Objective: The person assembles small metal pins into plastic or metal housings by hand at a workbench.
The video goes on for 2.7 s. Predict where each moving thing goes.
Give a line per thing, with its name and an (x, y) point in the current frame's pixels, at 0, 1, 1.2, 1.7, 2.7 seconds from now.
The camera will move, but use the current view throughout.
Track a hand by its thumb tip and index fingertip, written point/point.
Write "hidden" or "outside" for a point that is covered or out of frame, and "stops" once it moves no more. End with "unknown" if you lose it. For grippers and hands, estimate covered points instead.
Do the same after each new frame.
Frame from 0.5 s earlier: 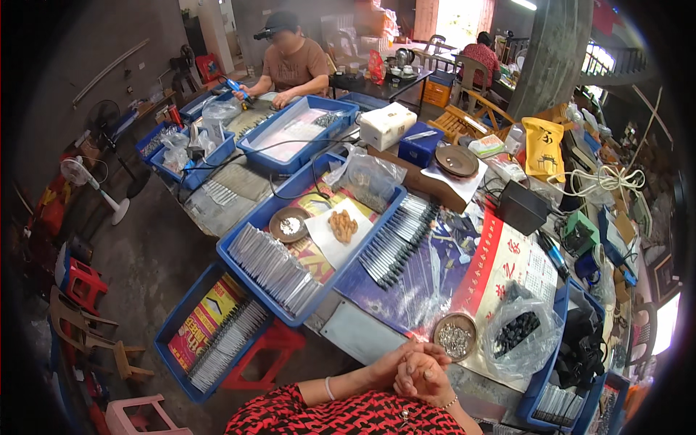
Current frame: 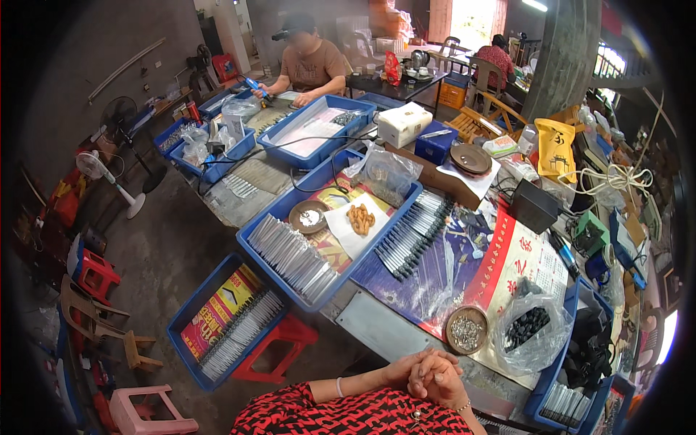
left hand: (431, 347)/(456, 364) (437, 351)/(456, 354) (429, 339)/(451, 352) (426, 340)/(443, 351) (418, 344)/(434, 352)
right hand: (440, 374)/(423, 375) (443, 363)/(425, 363) (438, 361)/(421, 361) (449, 364)/(430, 362) (435, 366)/(418, 367)

